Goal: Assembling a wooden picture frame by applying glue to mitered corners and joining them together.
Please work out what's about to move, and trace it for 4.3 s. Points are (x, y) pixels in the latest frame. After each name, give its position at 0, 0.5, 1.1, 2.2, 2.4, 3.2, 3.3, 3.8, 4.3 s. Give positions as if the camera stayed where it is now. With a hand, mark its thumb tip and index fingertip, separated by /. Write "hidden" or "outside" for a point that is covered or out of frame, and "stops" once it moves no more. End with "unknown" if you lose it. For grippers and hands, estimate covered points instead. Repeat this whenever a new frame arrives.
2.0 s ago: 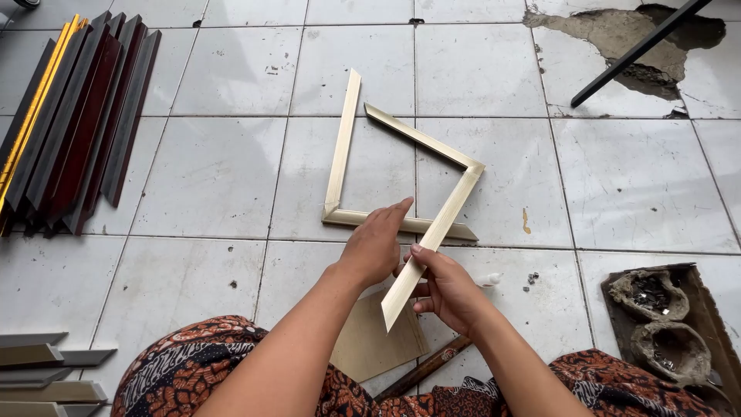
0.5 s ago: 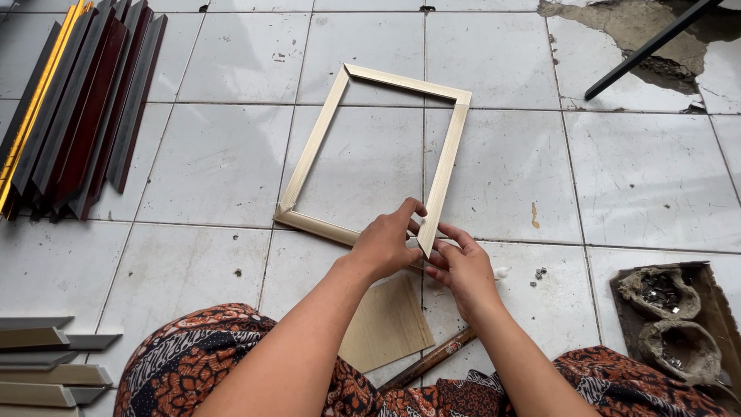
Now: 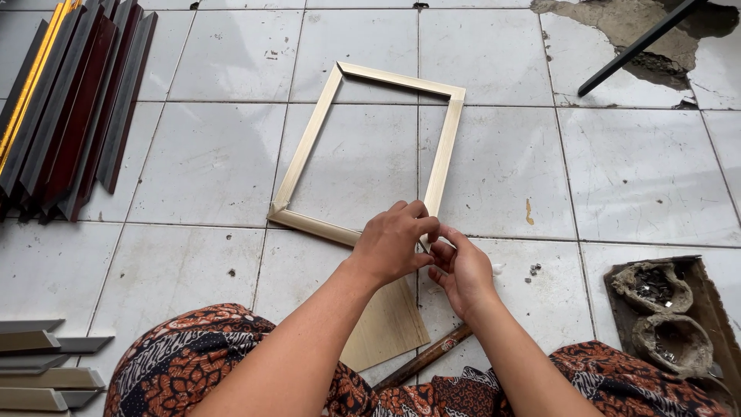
left hand: (426, 255)/(428, 240) (431, 248)/(430, 246) (439, 254)/(432, 240) (430, 236)/(427, 233) (429, 229)/(424, 220) (391, 214)/(395, 196) (400, 235)/(404, 211) (423, 234)/(418, 230) (424, 239)/(423, 227)
right hand: (454, 232)/(435, 226) (458, 229)/(439, 226) (461, 228)/(438, 226) (461, 226)/(439, 227) (454, 230)/(439, 229) (436, 240)/(430, 237) (435, 241)/(429, 239) (431, 237)/(427, 248) (431, 227)/(426, 248)

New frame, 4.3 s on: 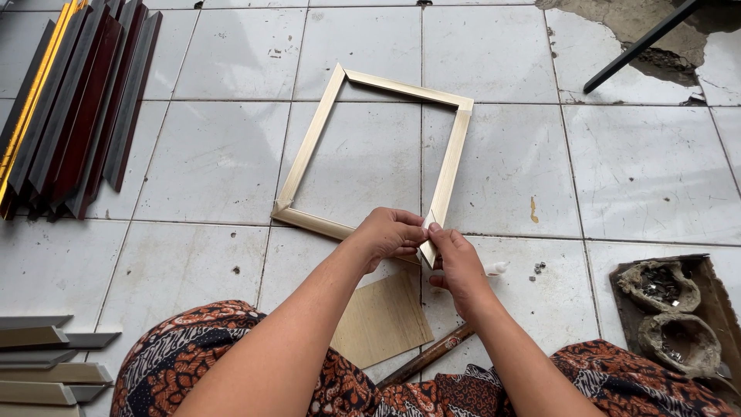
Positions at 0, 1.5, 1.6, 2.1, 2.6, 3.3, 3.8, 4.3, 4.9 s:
left hand: (425, 237)/(424, 225) (390, 253)/(404, 244) (395, 259)/(407, 249) (394, 261)/(405, 249) (399, 258)/(406, 246) stops
right hand: (431, 224)/(427, 245) (434, 241)/(442, 231) (433, 242)/(441, 230) (435, 251)/(439, 251) (431, 247)/(436, 258) stops

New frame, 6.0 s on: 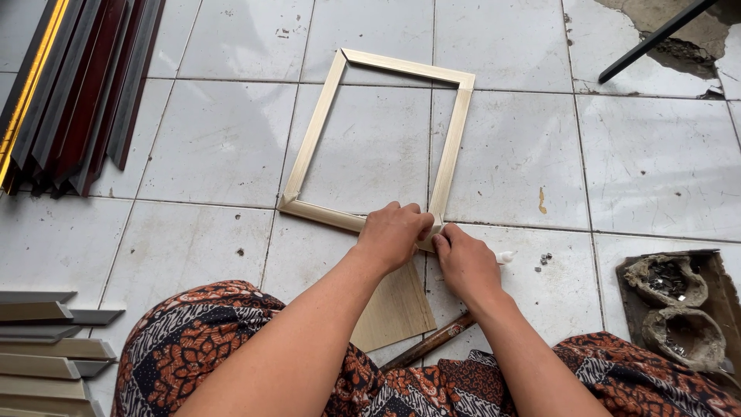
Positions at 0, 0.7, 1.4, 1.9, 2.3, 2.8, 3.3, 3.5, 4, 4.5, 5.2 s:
L-shaped light wooden frame half: (302, 161) (300, 161) (270, 184) (267, 189) (265, 193) (267, 189) stops
L-shaped light wooden frame half: (457, 122) (454, 121) (404, 106) (398, 106) (397, 109) (397, 109) stops
small white glue bottle: (505, 257) (505, 257) (505, 257) (505, 257) (505, 257) (469, 231) (452, 243) (450, 246) (449, 245) (471, 222) (481, 238)
left hand: (409, 245)/(416, 240) (413, 228)/(433, 237) (402, 223)/(419, 211) stops
right hand: (442, 236)/(441, 248) (449, 245)/(445, 259) (441, 257)/(441, 255) (458, 297)/(464, 304) (505, 279)/(532, 242) (463, 241)/(473, 236) (450, 256)/(459, 248) (447, 260)/(458, 251) (443, 256)/(456, 252) (468, 224)/(479, 209) (500, 199)/(489, 225)

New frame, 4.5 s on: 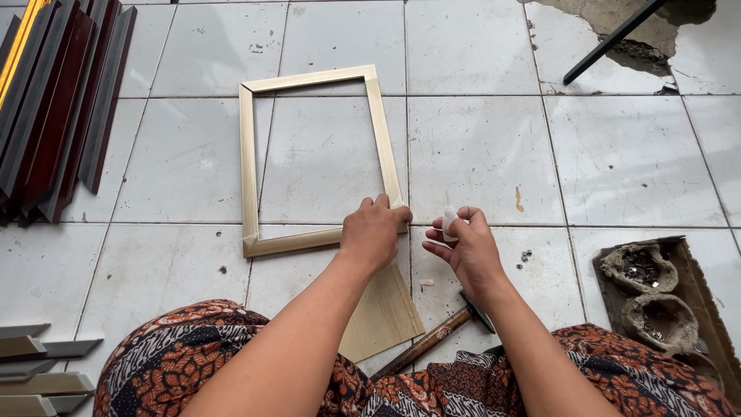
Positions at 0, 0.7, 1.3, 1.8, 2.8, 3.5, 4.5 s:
small white glue bottle: (450, 226) (461, 241) (457, 234) (450, 223) (422, 250) stops
right hand: (448, 227)/(458, 212) (477, 202)/(468, 228) (454, 221)/(456, 208) (438, 222)/(447, 214) (420, 263)/(434, 265) stops

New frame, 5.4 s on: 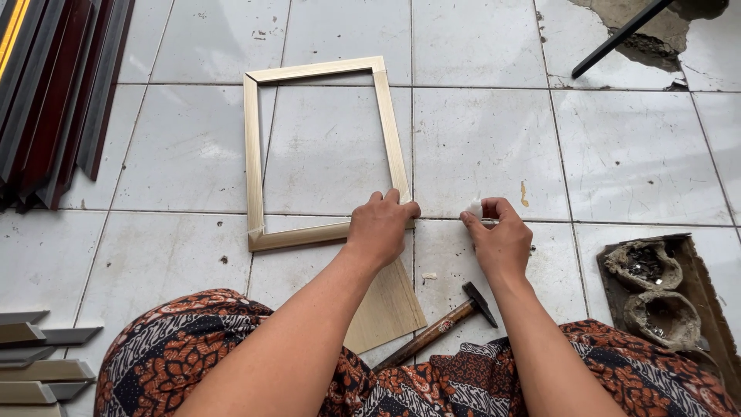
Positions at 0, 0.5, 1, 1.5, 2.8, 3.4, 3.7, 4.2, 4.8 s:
L-shaped light wooden frame half: (386, 108) (385, 106) (384, 108) (383, 107) (392, 112) (391, 111) (391, 111) (395, 129) (395, 129)
left hand: (393, 221)/(411, 212) (401, 224)/(412, 211) (398, 227)/(413, 214) (397, 223)/(408, 214) (416, 231)/(419, 218) (417, 229)/(419, 216) (415, 236)/(416, 205) (397, 198)/(400, 201) (416, 293)/(388, 316)
right hand: (468, 215)/(481, 207) (487, 231)/(508, 216) (425, 246)/(420, 241) (422, 242)/(421, 238) (440, 239)/(439, 228) (439, 238)/(439, 226) (435, 237)/(438, 225) (467, 233)/(436, 254) (511, 272)/(485, 243)

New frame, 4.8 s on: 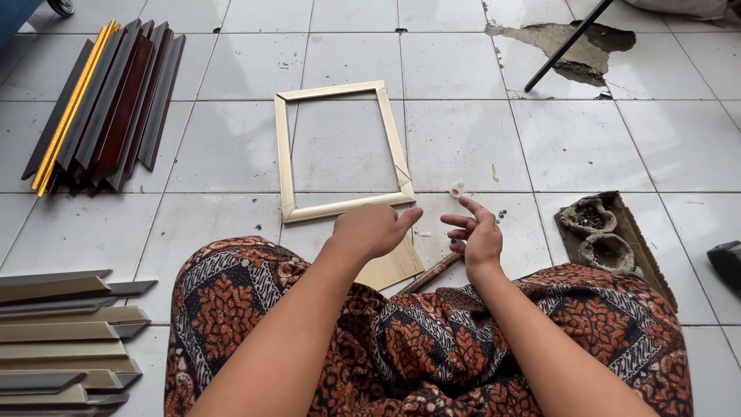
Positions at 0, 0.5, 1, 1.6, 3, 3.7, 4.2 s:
L-shaped light wooden frame half: (286, 177) (286, 177) (286, 177) (286, 177) (286, 177) (282, 176) (304, 141)
L-shaped light wooden frame half: (389, 119) (389, 119) (389, 119) (389, 119) (389, 119) (385, 116) (419, 116)
left hand: (412, 212)/(391, 243) (419, 216)/(395, 243) (424, 219)/(397, 243) (325, 243)/(319, 218) (381, 224)/(369, 204) (387, 222)/(370, 204) (378, 209)/(368, 192)
right hand: (482, 211)/(462, 199) (471, 215)/(448, 205) (473, 214)/(453, 199) (575, 241)/(568, 246) (452, 221)/(459, 240) (449, 191)/(448, 187) (450, 188)/(448, 187)

